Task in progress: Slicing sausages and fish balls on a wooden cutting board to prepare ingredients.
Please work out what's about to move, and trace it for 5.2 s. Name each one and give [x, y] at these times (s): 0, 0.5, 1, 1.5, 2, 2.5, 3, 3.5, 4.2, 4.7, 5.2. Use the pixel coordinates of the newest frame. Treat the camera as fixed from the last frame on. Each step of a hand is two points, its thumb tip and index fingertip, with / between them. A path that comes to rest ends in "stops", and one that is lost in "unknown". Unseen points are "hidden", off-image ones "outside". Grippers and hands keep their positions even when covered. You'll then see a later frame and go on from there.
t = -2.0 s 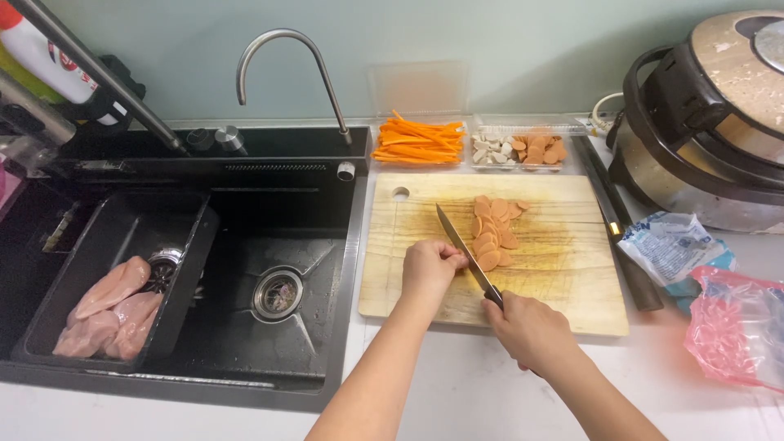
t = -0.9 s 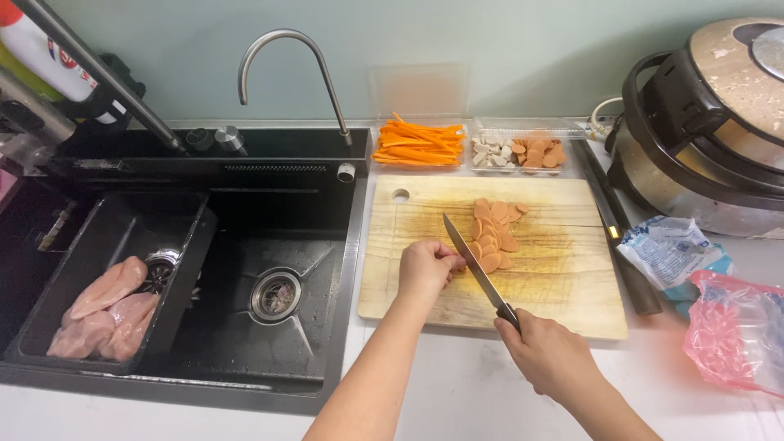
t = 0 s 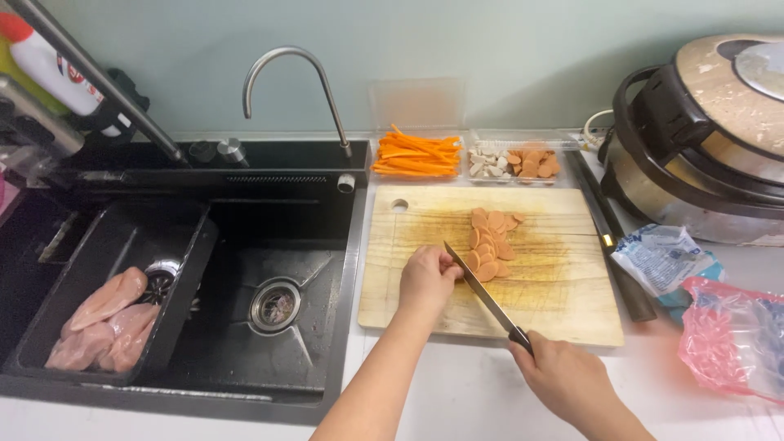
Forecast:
kitchen knife with dark wooden handle: [505, 321] [520, 280] [516, 283] [578, 259] [573, 250] stops
pile of sausage slices: [491, 243] [491, 243] [491, 243] [493, 238] [489, 254] [488, 246] [480, 252] [491, 249] [492, 236] [492, 239] [492, 263]
left hand: [457, 271]/[447, 268] [457, 263]/[453, 247] [492, 258]/[485, 249] [495, 265]/[485, 230] [478, 233]/[486, 224] [533, 161]/[540, 154] [465, 190]/[482, 176] [486, 156]/[501, 132] [510, 168]/[511, 145] [476, 143]/[483, 124] [474, 146]/[484, 120]
right hand: [513, 346]/[533, 358] [540, 322]/[555, 302] [536, 320]/[545, 292] [577, 297]/[606, 275] [553, 174]/[555, 157] [550, 139]/[548, 115] [476, 233]/[477, 192] [497, 217]/[493, 208] [519, 160]/[522, 141] [495, 227]/[498, 192] [492, 254]/[479, 242]

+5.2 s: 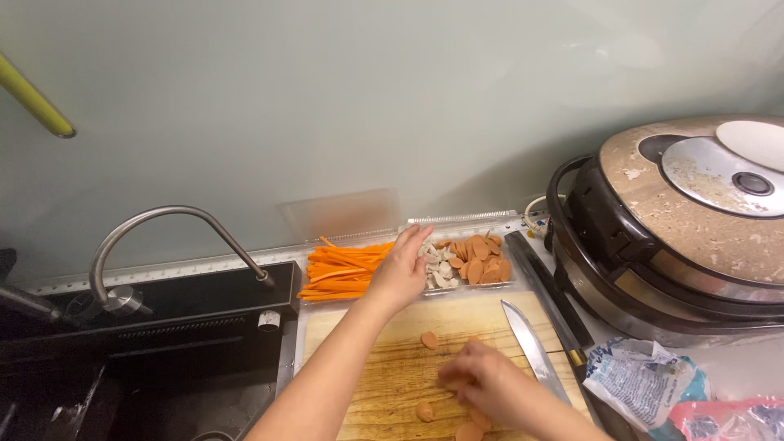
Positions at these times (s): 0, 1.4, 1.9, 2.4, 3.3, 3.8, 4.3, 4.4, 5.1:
pile of sausage slices: [463, 390] [484, 279] stops
clear hinged plastic box for sausage and fish ball slices: [466, 257] [463, 273] [463, 273] [463, 273] [463, 273] [468, 261] [463, 279] stops
blue and white fish ball bag: [643, 382] [643, 382] [643, 382] [643, 382] [643, 382] [643, 382] [625, 391] [629, 395] [487, 370]
left hand: [422, 258]/[428, 226] [427, 362]/[443, 351] [429, 409]/[444, 395] [419, 440]/[428, 426] [403, 348]/[403, 341] [476, 254]/[475, 246] [519, 350]/[540, 325] [534, 371]/[553, 349] [442, 417]/[445, 358]
right hand: [461, 390]/[444, 374] [477, 369]/[463, 353] [494, 395]/[476, 387] outside [416, 433]/[415, 427] [490, 257]/[486, 242] [633, 372]/[600, 347] [647, 371]/[624, 355] [531, 349]/[515, 342]

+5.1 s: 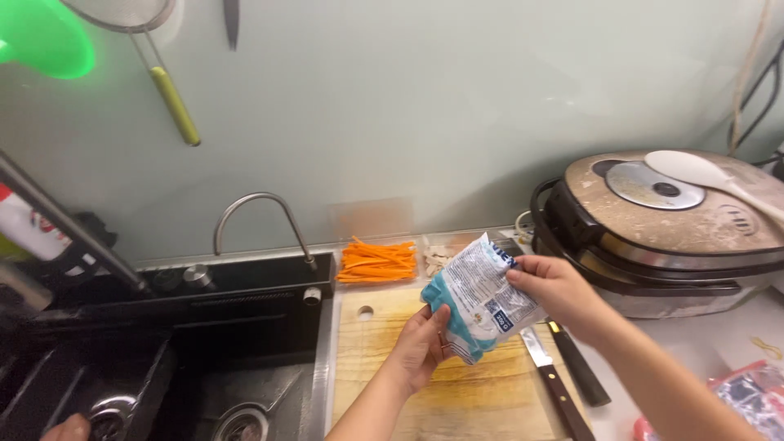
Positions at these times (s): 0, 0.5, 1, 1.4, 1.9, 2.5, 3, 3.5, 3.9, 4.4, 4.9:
blue and white fish ball bag: [480, 298] [447, 355] [440, 331] [444, 312] [458, 288] [617, 368] [644, 388] stops
white fish ball: hidden hidden hidden hidden hidden [464, 335] [475, 333] [449, 333] [451, 334] [455, 335] [458, 336]
white fish ball: hidden hidden hidden hidden hidden hidden hidden [416, 351] [426, 350] [425, 349] [446, 336]
left hand: [450, 310]/[451, 294] [434, 327]/[431, 313] [434, 320]/[419, 302] [440, 318]/[422, 299] [447, 307]/[410, 284] [465, 347]/[456, 320] [468, 352]/[473, 321] [417, 334]/[418, 320] [419, 332]/[418, 316] [425, 336]/[418, 318] [429, 342]/[422, 309]
right hand: [509, 279]/[500, 280] [452, 328]/[451, 299] [447, 312]/[446, 312] [450, 308]/[452, 302] [459, 289]/[464, 283] [622, 343]/[619, 341] [484, 345]/[479, 319] [447, 342]/[444, 319] [421, 336]/[417, 319] [418, 326]/[418, 314] [455, 354]/[451, 320]

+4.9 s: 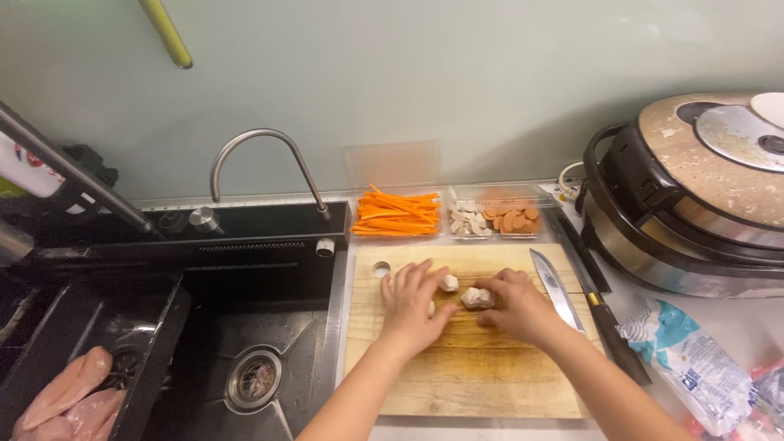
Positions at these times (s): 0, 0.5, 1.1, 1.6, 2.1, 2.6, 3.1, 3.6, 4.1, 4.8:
kitchen knife with dark wooden handle: [571, 318] [571, 318] [599, 336] [574, 354] [561, 347] [598, 374] [575, 366] [567, 361] [598, 367] [605, 352]
white fish ball: [483, 298] [486, 302] [514, 315] [500, 304] [503, 296] [500, 300] [499, 300] [503, 300] [493, 303] [513, 305]
white fish ball: [469, 298] [451, 294] [446, 285] stops
white fish ball: [450, 283] [441, 280] [432, 276] stops
left hand: [451, 304]/[445, 268] [453, 305]/[459, 287] [514, 323]/[513, 301] [502, 301]/[494, 298] [503, 300]/[493, 301] [490, 296]/[487, 295] [489, 300]/[484, 300] [490, 300]/[484, 304] [485, 292]/[480, 284] [522, 294]/[502, 298]
right hand: [478, 317]/[476, 280] [482, 317]/[493, 272] [578, 351]/[587, 342] [547, 363]/[558, 356] [532, 351]/[551, 358] [565, 373]/[582, 389] [541, 363]/[555, 380] [531, 357]/[546, 375] [562, 370]/[577, 390] [567, 356]/[580, 373]

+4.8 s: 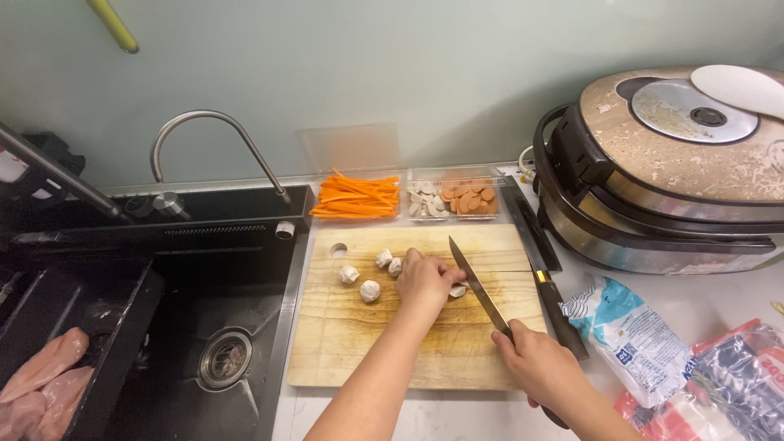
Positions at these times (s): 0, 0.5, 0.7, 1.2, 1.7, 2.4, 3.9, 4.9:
kitchen knife with dark wooden handle: [501, 325] [500, 327] [520, 332] [531, 306] [525, 303] [526, 304] [474, 316] [467, 320]
white fish ball: [457, 287] [457, 285] [457, 287] [464, 278] [457, 259] [436, 180] hidden hidden
white fish ball: [396, 266] [396, 266] [396, 266] [396, 266] [396, 266] [396, 266] [448, 274] [443, 274]
left hand: [466, 275]/[448, 280] [460, 276]/[446, 278] [456, 271]/[445, 264] [464, 281]/[463, 273] [458, 257]/[457, 250] [433, 184]/[443, 164] [443, 278]/[439, 277] [432, 272]/[427, 277]
right hand: [496, 333]/[510, 350] [495, 332]/[513, 347] [517, 342]/[529, 363] [525, 313]/[535, 337] [525, 319]/[533, 336] [524, 322]/[529, 323] [472, 332]/[492, 337] [461, 332]/[475, 351]

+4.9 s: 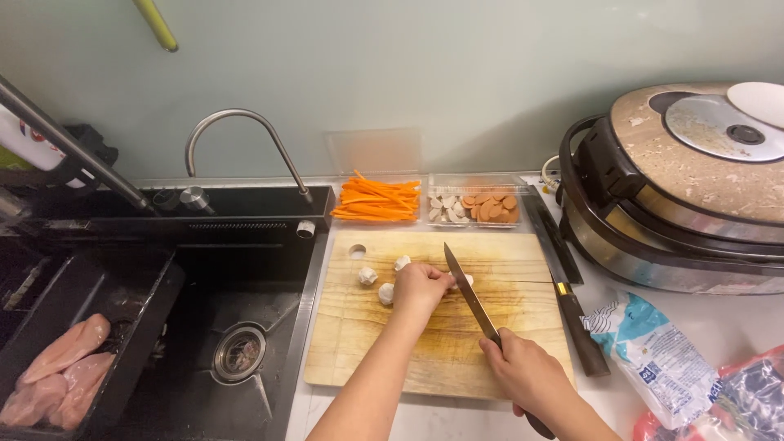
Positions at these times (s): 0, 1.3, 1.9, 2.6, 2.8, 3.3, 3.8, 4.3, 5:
kitchen knife with dark wooden handle: [489, 328] [537, 316] [516, 338] [530, 333] [533, 332] [528, 332] [540, 349] [554, 313] [499, 256]
white fish ball: [463, 281] [484, 299] [478, 295] [489, 289] [494, 289] [490, 289] [488, 290] [491, 288] [467, 285]
left hand: [452, 278]/[447, 283] [483, 293]/[467, 297] [476, 289]/[464, 292] [492, 292]/[478, 285] [500, 291]/[485, 297] [493, 288]/[481, 288] [481, 279]/[466, 276] [500, 301]/[489, 282] [464, 284]/[462, 275]
right hand: [483, 340]/[495, 360] [526, 324]/[538, 348] [512, 350]/[529, 361] [523, 343]/[542, 359] [526, 342]/[543, 361] [523, 341]/[540, 356] [536, 351]/[552, 374] [545, 320]/[549, 343] [477, 283]/[488, 279]

